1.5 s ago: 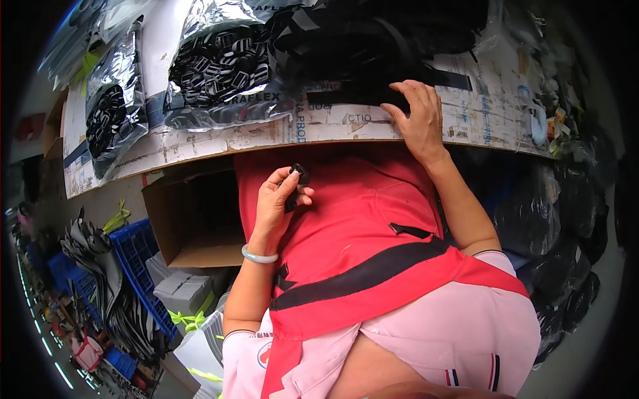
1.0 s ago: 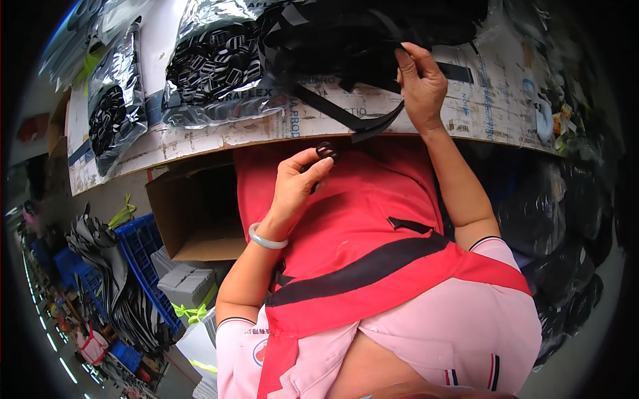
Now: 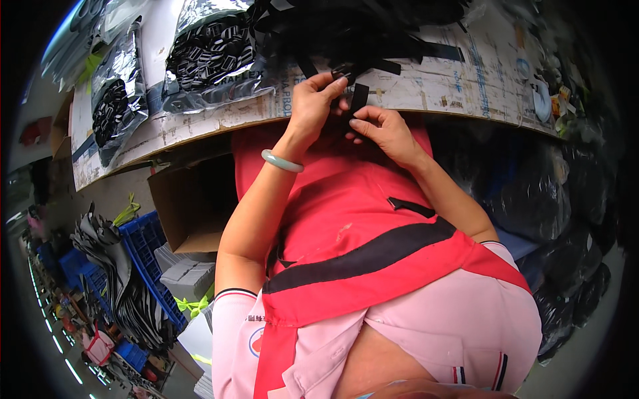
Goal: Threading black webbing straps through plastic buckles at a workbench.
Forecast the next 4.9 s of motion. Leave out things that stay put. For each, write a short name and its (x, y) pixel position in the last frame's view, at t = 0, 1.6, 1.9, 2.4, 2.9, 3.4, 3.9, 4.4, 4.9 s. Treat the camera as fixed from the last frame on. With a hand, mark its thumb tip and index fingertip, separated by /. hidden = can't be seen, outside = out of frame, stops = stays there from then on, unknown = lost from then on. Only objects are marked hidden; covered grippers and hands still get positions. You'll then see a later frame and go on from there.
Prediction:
black plastic buckle: (341, 74) (293, 141) (300, 139) (294, 144) (296, 139) (304, 168) (294, 161) (305, 178) (298, 167)
black webbing strap: (358, 102) (328, 155) (326, 155) (315, 160) (305, 149) (302, 175) (298, 173) (305, 187) (304, 182)
black webbing strap: hidden (270, 141) (277, 140) (280, 145) (267, 140) (285, 146) (282, 149) (290, 157) (287, 156)
left hand: (344, 80)/(347, 81) (292, 151)/(298, 148) (301, 153)/(296, 142) (286, 148)/(299, 143) (292, 147)/(292, 138) (293, 173)/(293, 161) (291, 169)/(285, 157) (294, 181)/(295, 172) (294, 175)/(290, 164)
right hand: (353, 122)/(349, 124) (323, 145)/(325, 153) (311, 134)/(311, 147) (303, 144)/(299, 143) (307, 152)/(311, 136) (308, 156)/(310, 163) (303, 179)/(314, 185) (306, 167)/(311, 173) (303, 184)/(317, 190)

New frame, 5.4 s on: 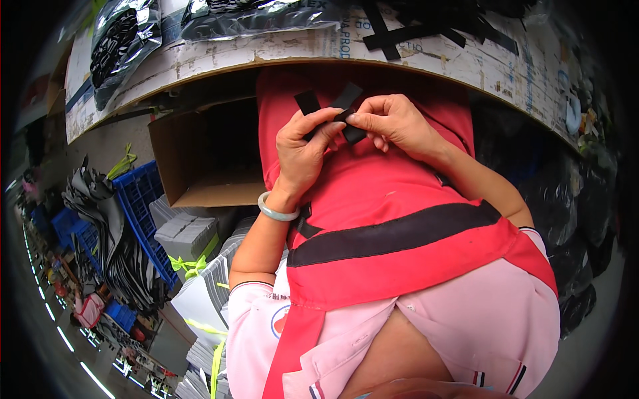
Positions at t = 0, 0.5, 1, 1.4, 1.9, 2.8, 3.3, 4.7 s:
black plastic buckle: (342, 117) (352, 136) (352, 149) (349, 145) (345, 151) (329, 162) hidden hidden
black webbing strap: (353, 130) (352, 137) (353, 138) (352, 134) (349, 138) (338, 142) hidden hidden
black webbing strap: (334, 104) (337, 108) (337, 116) (330, 121) (327, 126) (312, 141) (269, 128) (344, 129)
left hand: (340, 127)/(338, 112) (338, 141)/(347, 131) (341, 154)/(345, 141) (335, 152)/(340, 140) (332, 157)/(335, 146) (314, 168)/(312, 157) (241, 154)/(220, 123) (317, 114)/(325, 109)
right hand: (351, 122)/(361, 134) (358, 124)/(358, 130) (360, 121)/(361, 122) (361, 125)/(365, 123) (360, 127)/(358, 114) (346, 119)/(337, 106) (279, 125)/(279, 140) (334, 103)/(332, 113)

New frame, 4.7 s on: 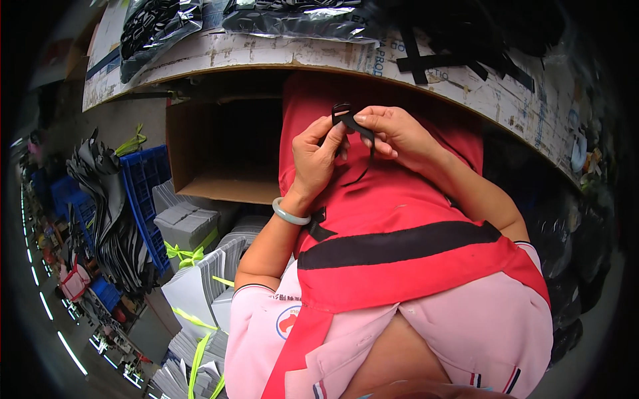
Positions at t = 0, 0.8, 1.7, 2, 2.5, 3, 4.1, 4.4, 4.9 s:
black webbing strap: (366, 142) (347, 147) (353, 130) (350, 133) (354, 136) (245, 139) hidden hidden hidden
black plastic buckle: (341, 112) (347, 114) (349, 111) (350, 123) (353, 138) (249, 155) hidden hidden hidden
black webbing strap: (431, 62) (431, 62) (431, 62) (431, 62) (431, 62) (431, 62) (363, 139) (364, 132) (377, 140)
black plastic buckle: hidden hidden hidden hidden hidden hidden (328, 113) (342, 123) (332, 112)
left hand: (342, 123)/(350, 121) (333, 125)/(339, 110) (341, 120)/(341, 110) (340, 127)/(343, 118) (342, 140)/(347, 133) (235, 161)/(235, 152) (328, 118)/(326, 111) (350, 126)/(347, 122) (343, 114)/(336, 109)
right hand: (361, 116)/(357, 125) (359, 112)/(352, 113) (356, 118)/(359, 124) (364, 113)/(358, 117) (361, 117)/(360, 118) (366, 113)/(367, 101) (355, 124)/(353, 120) (355, 121)/(351, 114) (357, 119)/(358, 124)

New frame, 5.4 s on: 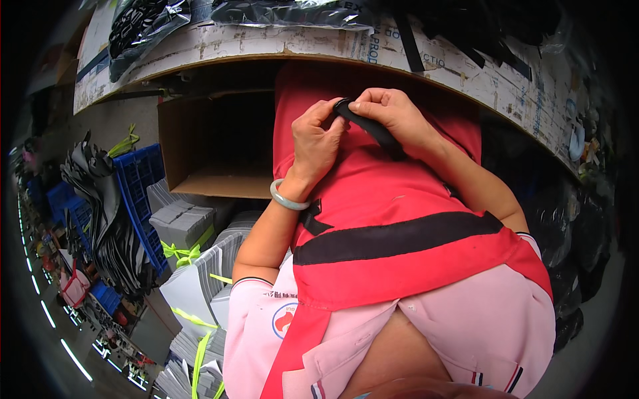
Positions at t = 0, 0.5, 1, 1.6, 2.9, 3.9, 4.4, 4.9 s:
black webbing strap: (372, 128) (377, 126) (356, 112) (355, 113) hidden hidden hidden hidden
black plastic buckle: (340, 106) (347, 99) (347, 96) (356, 127) hidden hidden hidden hidden
black plastic buckle: hidden hidden hidden hidden hidden (346, 42) (364, 88) (364, 88)
handful of black plastic buckles: hidden hidden hidden hidden outside (324, 54) (336, 120) (356, 128)
left hand: (346, 113)/(348, 102) (340, 111)/(347, 105) (339, 101)/(340, 92) (345, 133)/(353, 122) outside (336, 37)/(343, 54) (329, 88)/(349, 88) (362, 97)/(369, 97)
right hand: (354, 105)/(355, 115) (356, 94)/(348, 97) (362, 109)/(365, 103) (365, 106)/(362, 108) (354, 134)/(348, 128) (362, 48)/(355, 46) (372, 81)/(363, 86) (374, 88)/(368, 84)

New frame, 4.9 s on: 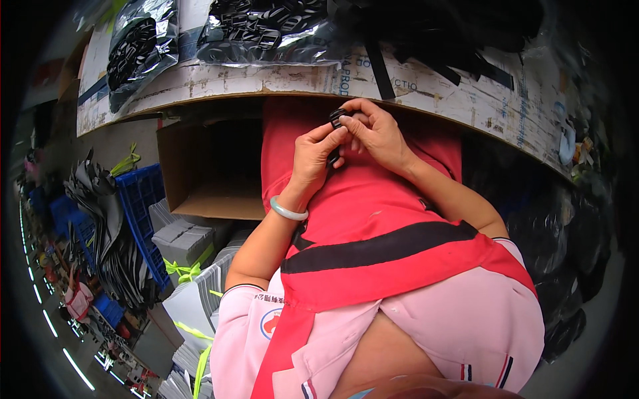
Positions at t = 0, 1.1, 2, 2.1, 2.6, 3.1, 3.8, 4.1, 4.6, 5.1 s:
black webbing strap: (378, 68) (361, 150) (366, 151) (369, 151) (362, 147) (350, 129) (338, 156) (340, 148) (210, 167) hidden
black plastic buckle: (338, 119) (341, 116) (341, 113) (342, 112) (340, 117) (344, 118) (342, 145) (341, 151) hidden hidden
handful of black plastic buckles: (332, 157) (325, 152) (326, 151) (327, 150) (330, 148) hidden hidden hidden (218, 201) (303, 165)
left hand: (337, 128)/(344, 126) (339, 128)/(342, 123) (331, 121)/(342, 123) (335, 120)/(344, 123) (335, 120)/(341, 115) (338, 129)/(340, 118) (334, 150)/(338, 141) (332, 155)/(337, 147) (218, 174)/(219, 161) (299, 134)/(317, 130)
right hand: (346, 118)/(342, 114) (359, 130)/(358, 137) (349, 129)/(343, 119) (350, 129)/(349, 122) (353, 126)/(349, 118) (351, 126)/(354, 112) (352, 137)/(348, 144) (351, 127)/(349, 127) (322, 159)/(319, 149) (331, 144)/(331, 150)

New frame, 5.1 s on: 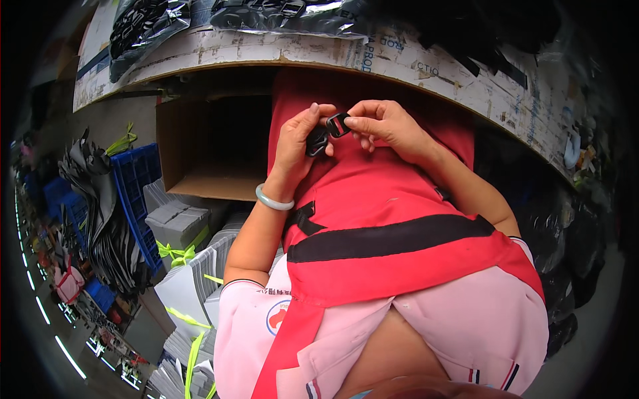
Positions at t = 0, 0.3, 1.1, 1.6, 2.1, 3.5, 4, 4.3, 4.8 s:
handful of black plastic buckles: (316, 142) (328, 146) (332, 136) (337, 136) (345, 133) (342, 134) (290, 149) (261, 159) (222, 174)
black plastic buckle: (338, 125) (342, 129) (346, 103) (356, 107) (364, 95) (356, 101) (362, 128) (360, 136) (228, 135)
black webbing strap: hidden hidden (437, 50) (435, 63) (398, 134) (364, 117) (359, 129) (357, 131) (222, 122)
black webbing strap: hidden hidden (417, 55) (427, 58) (439, 74) stops
left hand: (315, 108)/(333, 107) (339, 128)/(346, 119) (341, 106)/(348, 112) (350, 108)/(355, 115) (360, 105)/(361, 104) (350, 104)/(353, 96) (352, 132)/(358, 123) (351, 140)/(359, 132) (217, 150)/(216, 137)
right hand: (349, 121)/(348, 128) (358, 119)/(354, 120) (415, 84)/(416, 73) (426, 95)/(421, 79) (385, 101)/(383, 102) (369, 112)/(372, 104) (371, 113)/(367, 119) (367, 113)/(367, 111) (388, 91)/(392, 76)

